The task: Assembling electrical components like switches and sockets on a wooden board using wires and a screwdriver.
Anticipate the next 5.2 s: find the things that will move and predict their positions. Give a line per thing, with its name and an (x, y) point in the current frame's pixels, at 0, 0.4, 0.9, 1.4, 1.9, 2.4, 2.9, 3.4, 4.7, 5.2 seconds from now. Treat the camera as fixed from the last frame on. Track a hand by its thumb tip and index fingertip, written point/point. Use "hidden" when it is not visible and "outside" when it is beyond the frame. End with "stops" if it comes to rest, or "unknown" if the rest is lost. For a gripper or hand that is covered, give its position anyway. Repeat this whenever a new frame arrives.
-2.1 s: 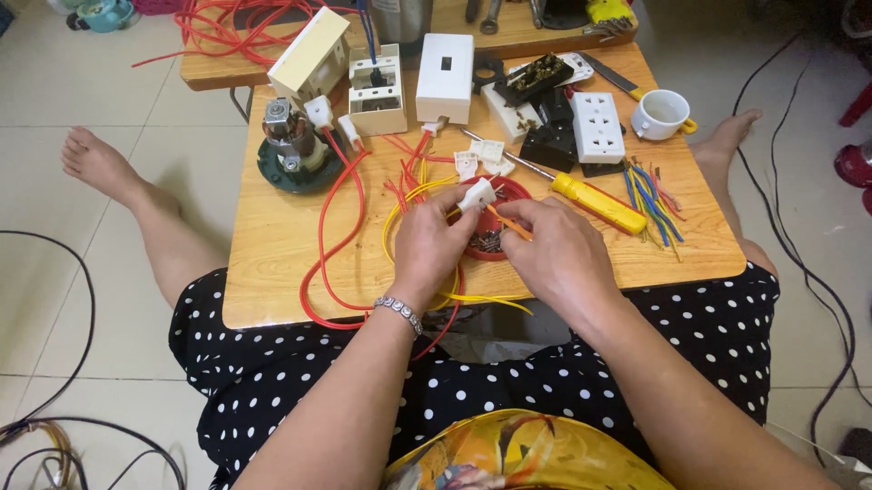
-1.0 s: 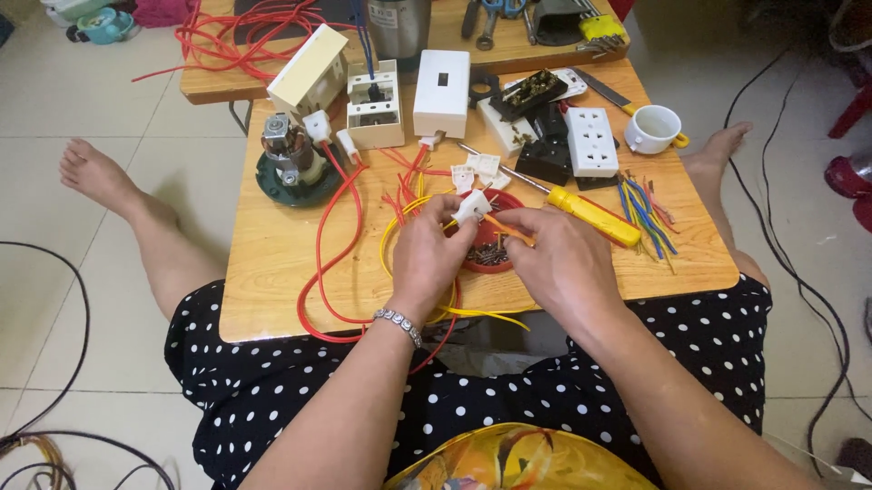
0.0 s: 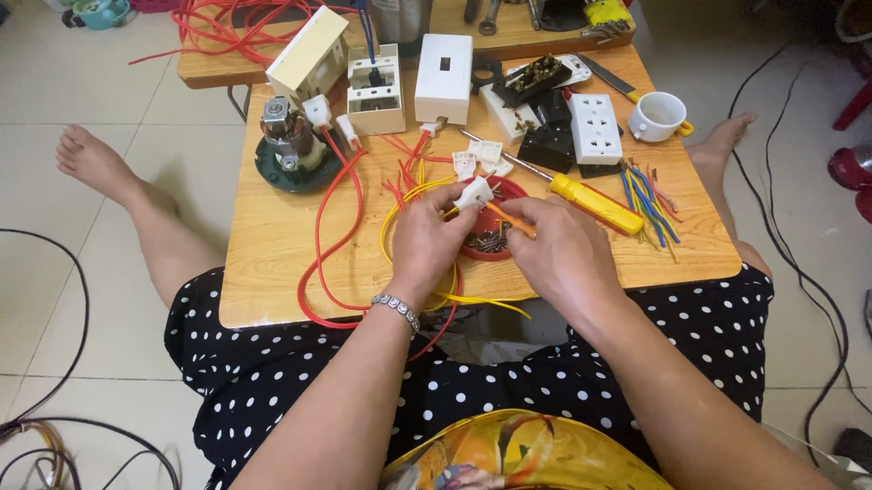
small orange screwdriver: (511, 219) (509, 220) (499, 215) (512, 222) (510, 220) (511, 219) (522, 222) (514, 216) (480, 164) (485, 162)
white plug cover half: (474, 193) (472, 193) (473, 195) (474, 193) (473, 192) (471, 191) (458, 178) (447, 176) (455, 168) (461, 176)
white plug base half: (476, 199) (474, 198) (475, 200) (475, 198) (477, 198) (473, 195) (453, 179) (447, 180) (452, 176) (458, 184)
left hand: (477, 213)/(468, 192) (475, 211)/(468, 191) (475, 212)/(465, 197) (473, 213)/(467, 192) (474, 213)/(472, 188) (461, 210)/(471, 178) (455, 200)/(448, 175) (448, 195)/(438, 177) (460, 196)/(451, 177) (462, 212)/(455, 176)
right hand: (514, 235)/(504, 212) (514, 235)/(498, 213) (512, 224)/(505, 215) (510, 232)/(499, 213) (514, 231)/(499, 211) (514, 234)/(505, 213) (530, 238)/(523, 221) (523, 231)/(516, 217) (442, 182)/(477, 168) (454, 190)/(472, 176)

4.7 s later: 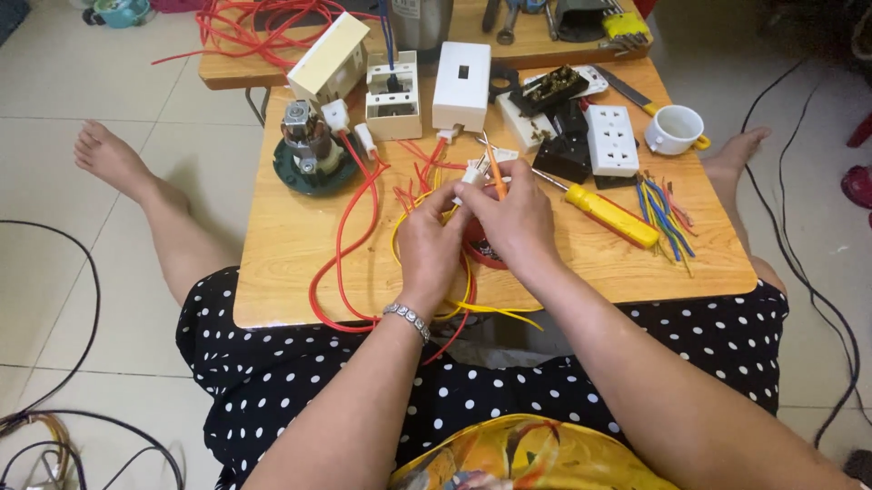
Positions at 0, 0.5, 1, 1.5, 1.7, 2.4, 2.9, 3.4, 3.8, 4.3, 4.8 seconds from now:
small orange screwdriver: (496, 173) (500, 171) (564, 154) (531, 145) (530, 159) (470, 206) (470, 199) hidden hidden hidden hidden
white plug cover half: (473, 177) (478, 185) (544, 163) (501, 155) stops
white plug base half: (467, 184) (473, 192) (457, 181) (459, 182) (459, 182) (457, 178) (453, 171) hidden hidden hidden hidden
left hand: (475, 204)/(467, 186) (476, 220)/(471, 184) (459, 203)/(448, 174) (460, 205)/(451, 176) (460, 205)/(451, 176) (454, 200)/(450, 175) (460, 192)/(453, 172) (444, 150)/(451, 162) (448, 163)/(455, 162) (430, 175)/(447, 175) (419, 172)/(427, 173)
right hand: (458, 190)/(492, 177) (468, 198)/(486, 184) (529, 177)/(550, 150) (509, 177)/(528, 141) (521, 175)/(529, 161) (488, 221)/(470, 188) (489, 220)/(462, 176) (483, 228)/(454, 200) (481, 226)/(454, 184) (474, 234)/(446, 192) (537, 212)/(516, 175)

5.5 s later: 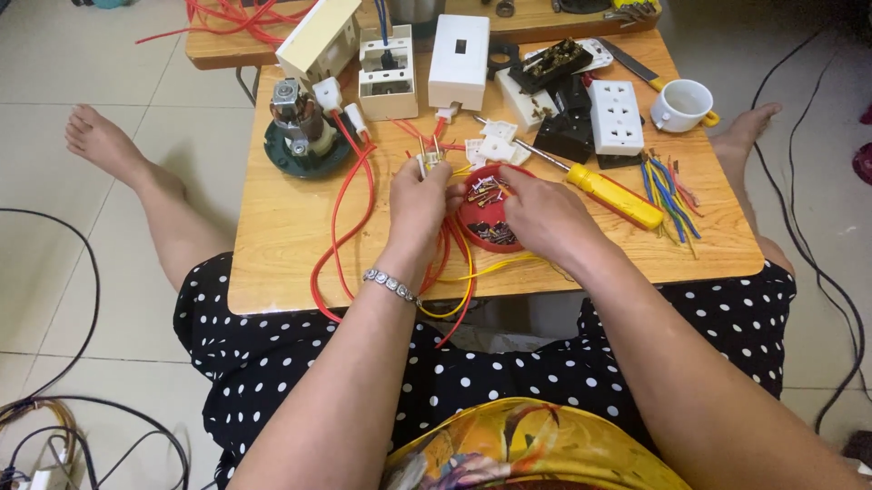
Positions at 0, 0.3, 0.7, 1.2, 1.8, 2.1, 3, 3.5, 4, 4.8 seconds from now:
small orange screwdriver: hidden (522, 165) (525, 148) (520, 157) (549, 139) (547, 135) (506, 191) (502, 194) (505, 201) (502, 190)
white plug base half: (431, 163) (461, 159) (489, 175) (483, 159) (503, 172) (455, 136) stops
left hand: (443, 167)/(445, 166) (472, 168)/(463, 158) (502, 194)/(496, 170) (475, 166)/(488, 155) (459, 167)/(451, 151) (461, 169)/(455, 160) (469, 158)/(471, 169) (469, 161)/(475, 172) (473, 163)/(476, 172) (477, 169)/(479, 183)
right hand: (518, 200)/(504, 171) (504, 179)/(504, 173) (505, 169)/(506, 157) (488, 171)/(500, 163) (522, 167)/(524, 162) (520, 154)/(526, 145) (523, 218)/(516, 193) (521, 219)/(511, 194) (517, 210)/(506, 201) (517, 202)/(508, 190)

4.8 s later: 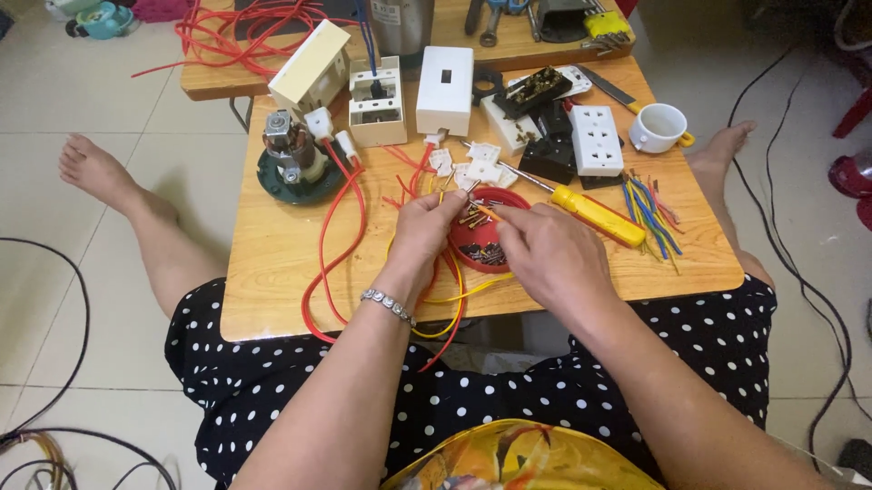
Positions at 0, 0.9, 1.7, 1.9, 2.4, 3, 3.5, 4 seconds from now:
small orange screwdriver: (489, 214) (499, 229) (509, 227) (510, 227) (506, 232) (503, 227) (490, 220) (491, 222)
right hand: (504, 225)/(495, 213) (504, 249)/(492, 218) (507, 249)/(502, 220) (509, 249)/(503, 220) (498, 249)/(509, 232) (501, 249)/(507, 234) (508, 234)/(501, 241) (498, 243)/(494, 246)

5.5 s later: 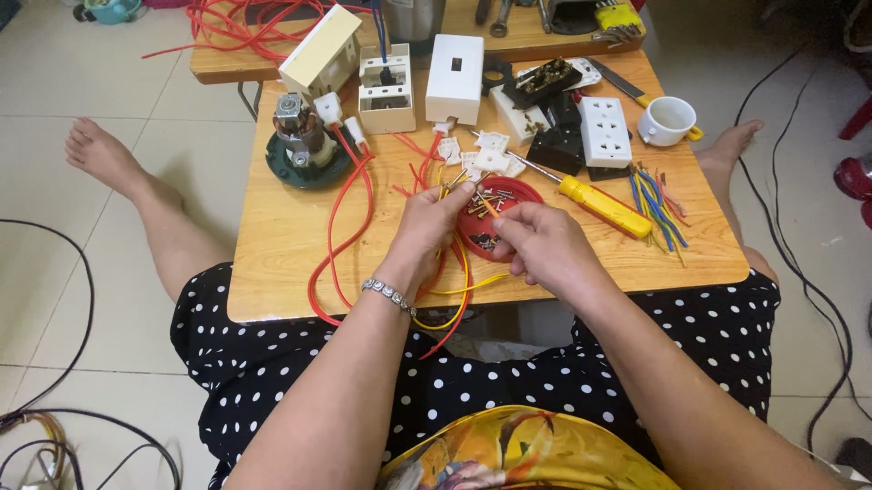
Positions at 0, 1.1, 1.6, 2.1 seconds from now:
small orange screwdriver: (492, 210) (532, 206) (528, 194) (513, 163)
left hand: (472, 184)/(469, 197) (489, 207)/(482, 186) (461, 181)/(472, 186) (481, 196)/(486, 186)
right hand: (500, 228)/(497, 229) (537, 228)/(537, 227) (543, 210)/(533, 214) (493, 180)/(497, 195)

